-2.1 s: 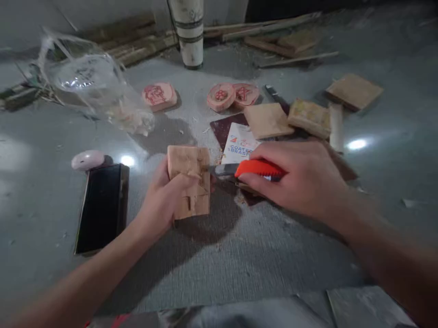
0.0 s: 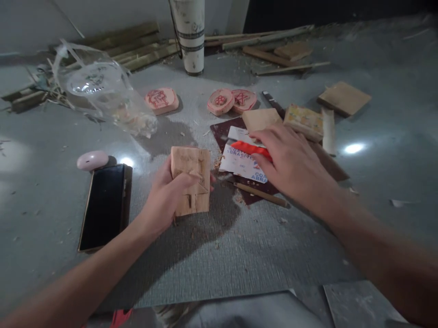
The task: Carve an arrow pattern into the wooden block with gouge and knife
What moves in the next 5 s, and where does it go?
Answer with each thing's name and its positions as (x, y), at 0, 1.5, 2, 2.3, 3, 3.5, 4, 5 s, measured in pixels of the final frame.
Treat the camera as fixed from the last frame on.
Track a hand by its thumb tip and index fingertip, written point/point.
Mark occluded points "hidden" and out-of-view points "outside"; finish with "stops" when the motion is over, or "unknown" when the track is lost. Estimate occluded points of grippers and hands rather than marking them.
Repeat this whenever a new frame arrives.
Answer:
carved wooden block: (191, 180) (198, 182) (198, 183) (194, 182) (199, 183) (199, 186) (198, 181) (197, 182)
wooden-handled carving gouge: (260, 194) (238, 184) (240, 180) (234, 181) (235, 180) (235, 181) (234, 182) (232, 185)
left hand: (201, 176)/(194, 157) (217, 186)/(214, 177) (218, 188)/(217, 179) (215, 186)/(215, 165) (218, 192)/(220, 186) (218, 194)/(218, 187) (223, 192)/(221, 182) (220, 195)/(212, 209)
right hand: (256, 151)/(247, 141) (228, 185)/(231, 196) (228, 183)/(234, 183) (226, 181)/(233, 193) (227, 182)/(236, 193) (228, 182)/(238, 194) (227, 183)/(243, 197) (221, 183)/(235, 202)

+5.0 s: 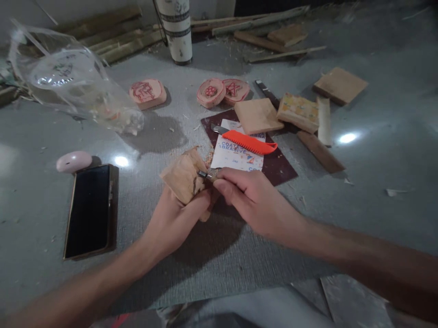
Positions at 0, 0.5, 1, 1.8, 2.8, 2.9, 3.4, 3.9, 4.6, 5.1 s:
carved wooden block: (186, 180) (187, 180) (188, 180) (192, 185) (185, 182) (187, 184) (191, 187) (191, 194) stops
wooden-handled carving gouge: (223, 181) (221, 183) (230, 171) (227, 181) (228, 177) stops
left hand: (212, 193)/(203, 208) (208, 198)/(204, 209) (208, 192)/(213, 190) (215, 196)/(210, 199) (204, 186)/(206, 176) (205, 187)/(208, 179) (207, 195)/(207, 188) (209, 204)/(212, 197) (209, 198)/(210, 190) (211, 201)/(211, 199)
right hand: (212, 180)/(227, 200) (212, 178)/(232, 202) (223, 173)/(231, 189) (221, 181)/(231, 196) (219, 177)/(234, 194) (219, 174)/(235, 191) (222, 174)/(231, 189) (222, 179)/(231, 187) (227, 177)/(235, 188) (223, 179)/(233, 191)

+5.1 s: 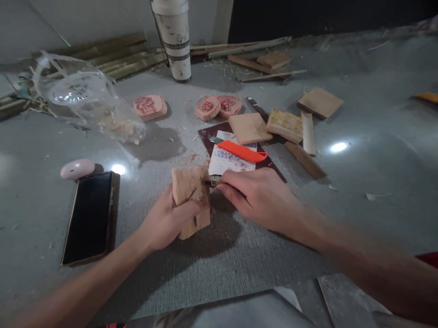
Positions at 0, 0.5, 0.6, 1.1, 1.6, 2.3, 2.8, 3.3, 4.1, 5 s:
wooden-handled carving gouge: (224, 185) (224, 183) (224, 183) (224, 186) (222, 188) (219, 191) (216, 192) stops
left hand: (207, 205)/(207, 204) (211, 204)/(211, 197) (211, 202)/(210, 195) (215, 200)/(214, 191) (216, 220)/(208, 177) (211, 216)/(206, 178) (211, 214)/(203, 182) (214, 212)/(205, 182) (208, 221)/(205, 184) (210, 223)/(206, 184)
right hand: (218, 184)/(228, 196) (216, 183)/(223, 196) (216, 184)/(223, 196) (217, 186)/(224, 198) (221, 192)/(218, 191) (217, 192)/(214, 201) (217, 195)/(213, 201) (216, 195)/(206, 201) (216, 195)/(201, 187) (215, 194)/(208, 203)

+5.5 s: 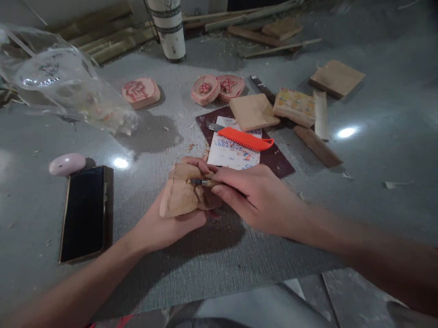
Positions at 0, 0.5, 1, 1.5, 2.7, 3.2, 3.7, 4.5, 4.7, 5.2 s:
right hand: (214, 187)/(212, 195) (211, 190)/(204, 201) (213, 195)/(222, 207) (216, 191)/(224, 201) (220, 190)/(229, 204) (214, 191)/(216, 205) (213, 192)/(213, 205) (211, 191)/(214, 205) (213, 191)/(217, 207) (206, 189)/(213, 204)

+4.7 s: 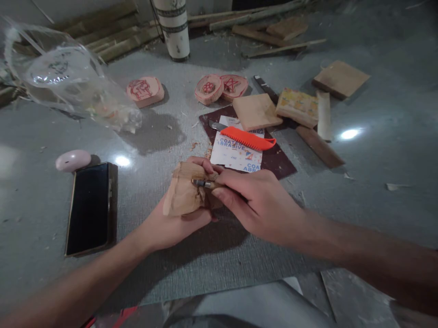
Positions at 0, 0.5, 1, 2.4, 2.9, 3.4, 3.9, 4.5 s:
wooden-handled carving gouge: (218, 186) (218, 186) (232, 172) (235, 172) (233, 172) (226, 171) (226, 175) (231, 167)
left hand: (219, 214)/(212, 176) (220, 211)/(209, 172) (221, 211)/(212, 196) (199, 184)/(209, 161) (206, 185)/(207, 152) (207, 186)/(211, 171) (205, 193)/(216, 167) (204, 183)/(205, 171)
right hand: (216, 189)/(219, 204) (209, 186)/(216, 202) (220, 173)/(231, 187) (226, 173)/(234, 189) (225, 173)/(228, 187) (225, 175)/(232, 189) (227, 176)/(231, 185) (228, 170)/(232, 181)

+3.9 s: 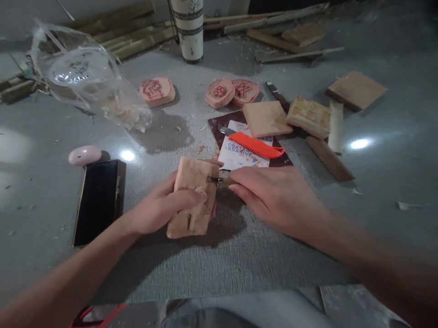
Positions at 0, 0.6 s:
carved wooden block: (194, 197) (192, 185)
wooden-handled carving gouge: (232, 181) (238, 173)
left hand: (211, 199)/(223, 172) (211, 188)/(211, 176)

